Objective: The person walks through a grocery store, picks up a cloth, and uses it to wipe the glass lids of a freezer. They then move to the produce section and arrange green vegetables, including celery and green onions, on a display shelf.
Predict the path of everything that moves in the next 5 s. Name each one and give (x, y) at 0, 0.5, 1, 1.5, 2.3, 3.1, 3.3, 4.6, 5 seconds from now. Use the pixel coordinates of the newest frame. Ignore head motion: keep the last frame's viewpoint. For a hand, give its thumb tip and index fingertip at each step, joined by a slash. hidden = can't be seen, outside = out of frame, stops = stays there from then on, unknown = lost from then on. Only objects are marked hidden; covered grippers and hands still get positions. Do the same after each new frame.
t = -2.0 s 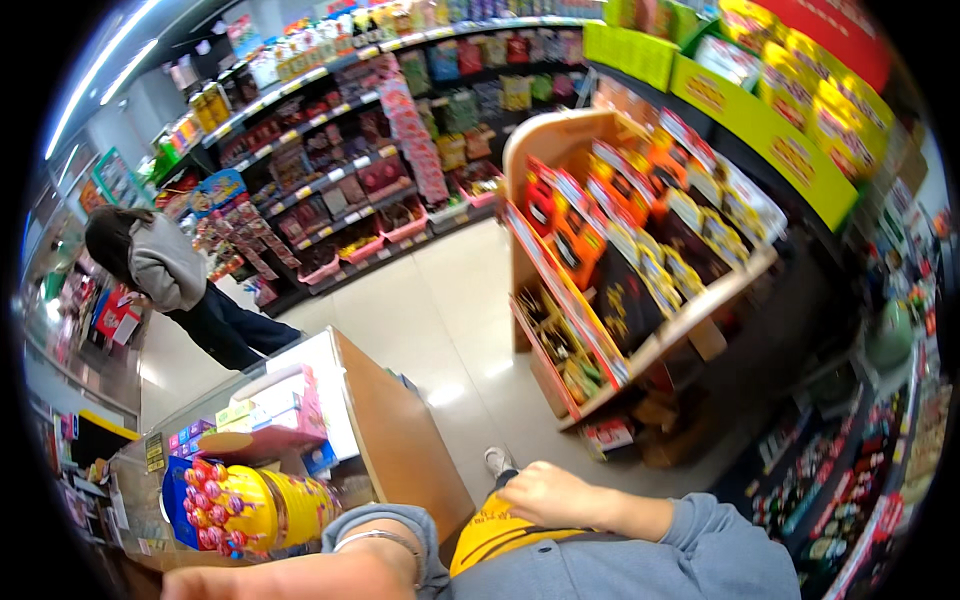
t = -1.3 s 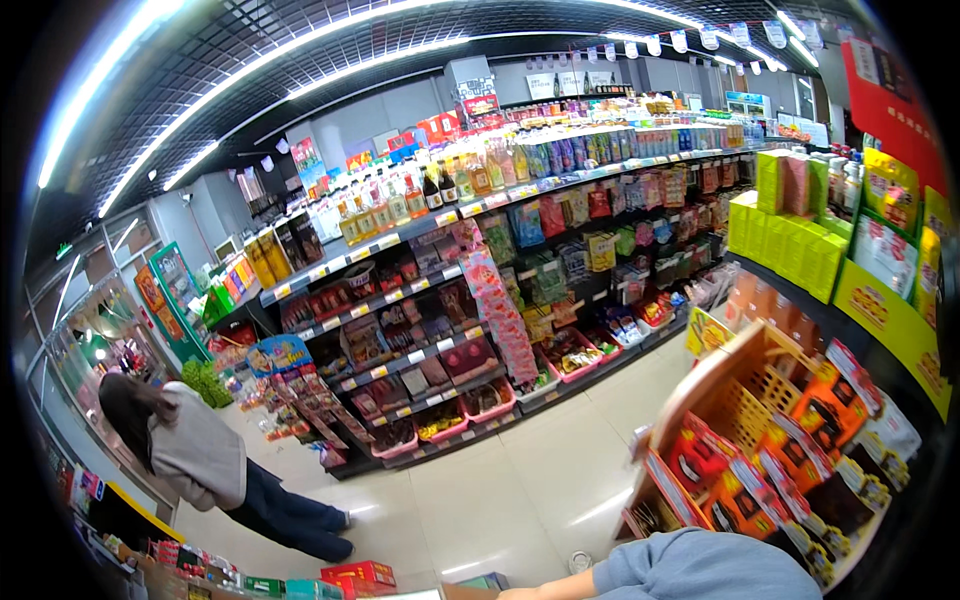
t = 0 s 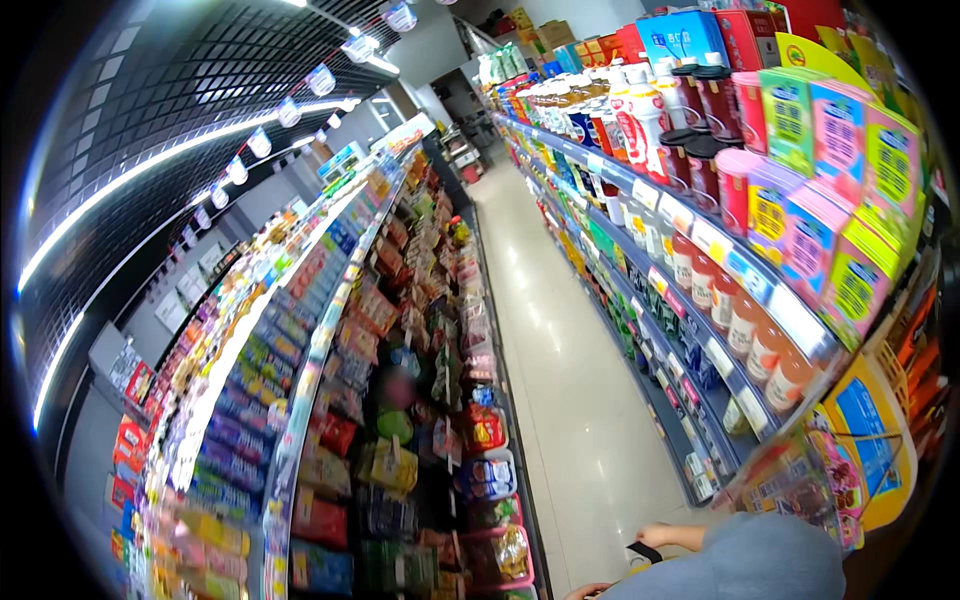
left hand: (611, 587)/(613, 580) (527, 410)/(530, 412) (519, 326)/(520, 331) (483, 246)/(485, 253) (473, 210)/(476, 214) (476, 205)/(479, 208) stops
right hand: (639, 547)/(641, 546) (573, 415)/(575, 419) (535, 298)/(543, 303) (500, 229)/(503, 232) (517, 139)/(520, 133) (529, 129)/(535, 130) (532, 126)/(539, 128) (521, 135)/(523, 136) (518, 135)/(521, 135)

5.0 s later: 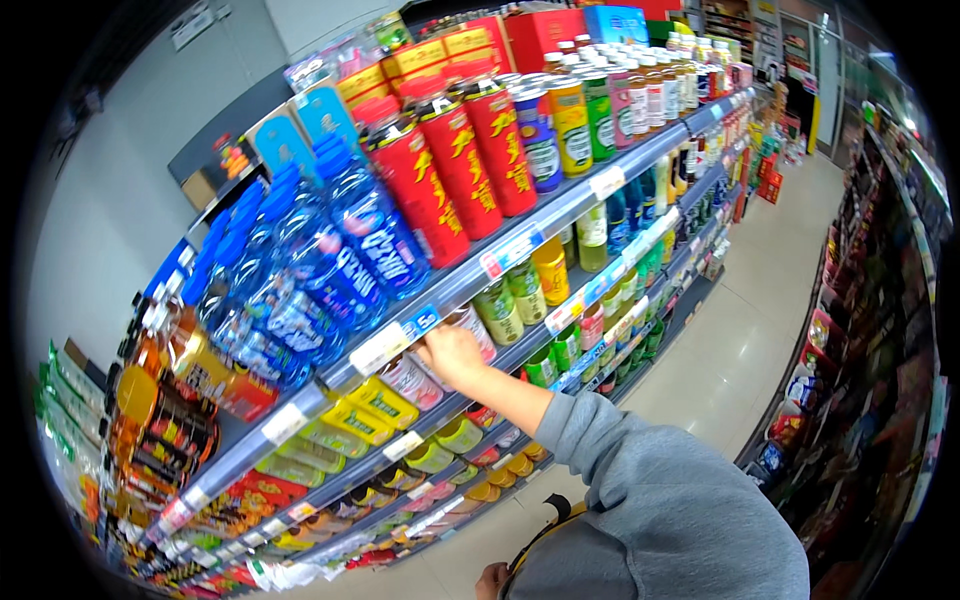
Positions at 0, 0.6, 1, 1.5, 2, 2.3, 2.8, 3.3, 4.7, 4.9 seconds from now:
pale green drink bottle: (567, 244) (570, 256) (566, 257) (587, 253) hidden hidden hidden hidden hidden hidden
amber energy drink bottle with white cap: (170, 358) (170, 358) (170, 358) (170, 358) (170, 358) (170, 358) (212, 340) (205, 404) (205, 404) hidden
amber energy drink bottle with white cap: hidden hidden hidden hidden (177, 299) (177, 299) (170, 316) (163, 334) hidden hidden
left hand: (503, 567)/(504, 566) (504, 556)/(503, 553) (503, 561)/(503, 558) (508, 554)/(507, 552) (520, 540)/(517, 539) (453, 558)/(449, 553) (418, 581)/(420, 577) (404, 579)/(406, 576) outside outside
right hand: (416, 349)/(426, 339) (553, 232)/(552, 220) (552, 233)/(553, 220) (579, 240)/(584, 239) (519, 268)/(492, 261) (168, 370)/(155, 361) (166, 322)/(179, 301) (135, 330)/(154, 304) outside/(245, 599) outside

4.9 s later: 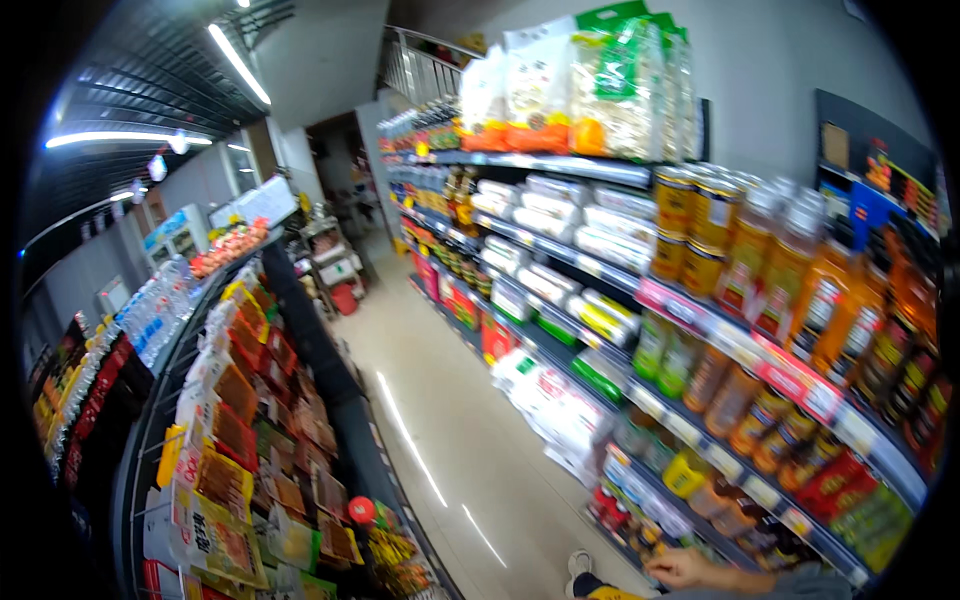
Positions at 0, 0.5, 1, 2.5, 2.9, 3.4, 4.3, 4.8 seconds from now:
left hand: (596, 589)/(595, 587) (437, 473)/(439, 477) (385, 351)/(391, 352) (340, 262)/(341, 264) (312, 272)/(313, 274) (265, 290)/(266, 292) (213, 294)/(218, 294) (207, 293)/(212, 293)
right hand: (652, 576)/(648, 569) (486, 453)/(487, 457) (485, 383)/(489, 387) (328, 252)/(319, 255) (302, 268)/(294, 270) (263, 279)/(260, 282) (236, 289)/(236, 293) (222, 282)/(222, 287)

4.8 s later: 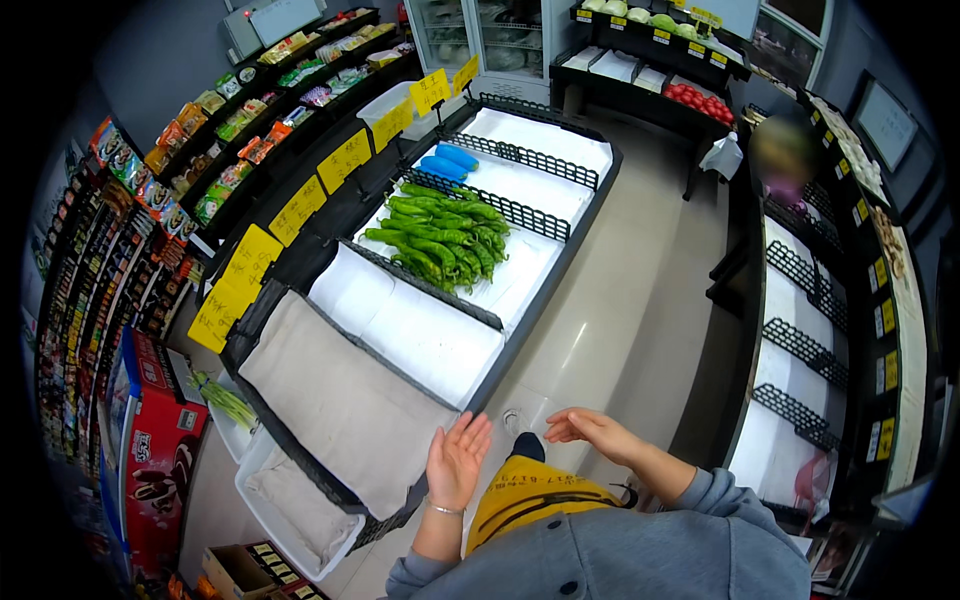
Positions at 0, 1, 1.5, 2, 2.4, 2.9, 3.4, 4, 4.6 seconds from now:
bunch of long green peppers: (462, 247) (459, 256) (456, 254) (458, 256) (470, 254) (485, 262) (476, 249) (476, 245) (473, 233)
left hand: (438, 428)/(471, 414) (425, 292)/(429, 303) (432, 277)/(429, 309) (447, 279)/(441, 303) (477, 282)/(464, 297) (502, 291)/(481, 308) (498, 289)/(467, 296) (501, 271)/(496, 269) (508, 258)/(493, 245)
right hand: (571, 415)/(549, 425) (489, 222)/(499, 232) (483, 221)/(494, 230) (481, 220)/(492, 228) (498, 230)/(508, 237) (520, 238)/(528, 243) (529, 237)/(523, 221) (534, 242)/(528, 239) (533, 254)/(522, 245)

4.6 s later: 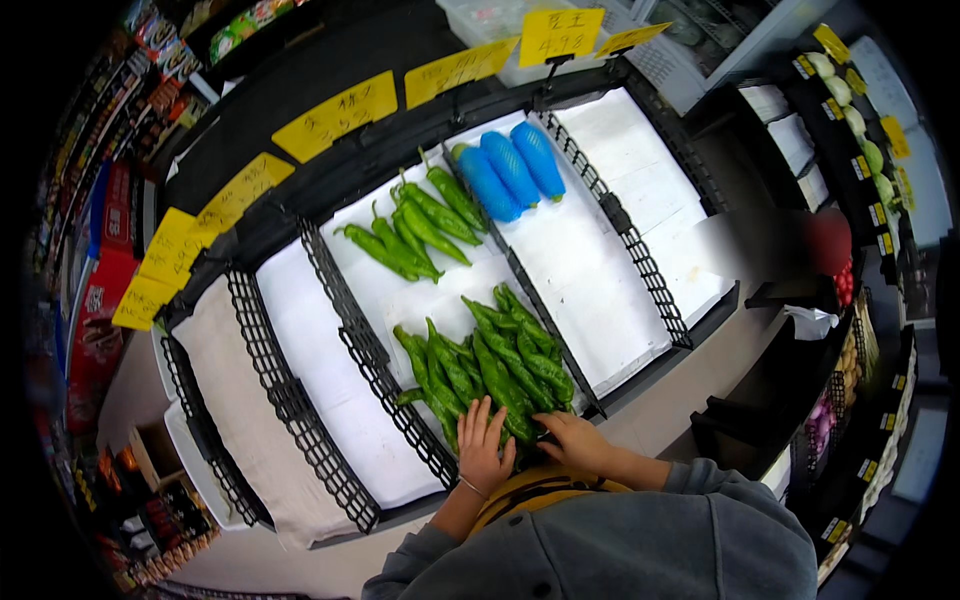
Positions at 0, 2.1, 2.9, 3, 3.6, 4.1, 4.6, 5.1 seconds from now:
white plastic tray of clear bottles: (502, 27) (502, 27) (502, 27) (502, 27) (518, 35) (502, 5) outside outside
left hand: (509, 437)/(502, 410) (783, 173)/(777, 169) (643, 16)/(629, 13) (614, 19)/(599, 22) (565, 127)/(572, 141) (569, 94)/(574, 112) outside outside
right hand: (542, 445)/(539, 418) (792, 234)/(789, 237) (691, 54)/(693, 59) (662, 27)/(663, 32) outside outside outside outside

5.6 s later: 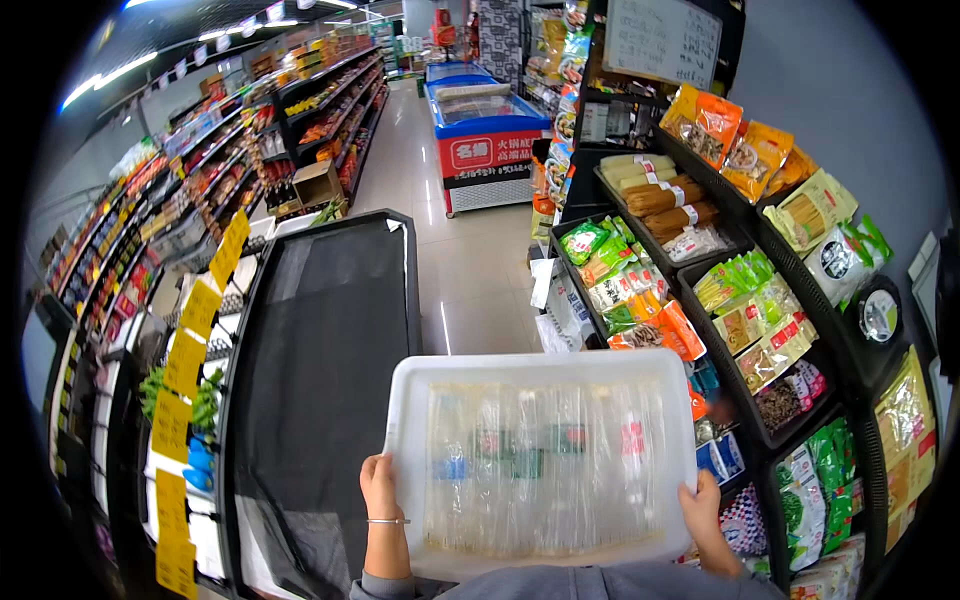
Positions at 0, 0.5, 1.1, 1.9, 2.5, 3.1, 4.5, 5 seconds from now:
white plastic tray of clear bottles: (540, 457) (473, 287) (433, 181) (428, 131) (452, 112) (498, 116) (498, 107) (498, 107)
left hand: (385, 456)/(389, 460) (346, 343)/(349, 347) (353, 215)/(354, 220) (362, 157)/(363, 158) (397, 120)/(397, 122) (463, 109)/(465, 115) (371, 146)/(371, 149) (398, 106)/(398, 107)
right hand: (680, 484)/(685, 483) (583, 296)/(589, 296) (516, 188)/(520, 185) (476, 129)/(480, 128) (495, 117)/(499, 116) (543, 111)/(549, 112) (420, 124)/(422, 124) (421, 109)/(426, 108)

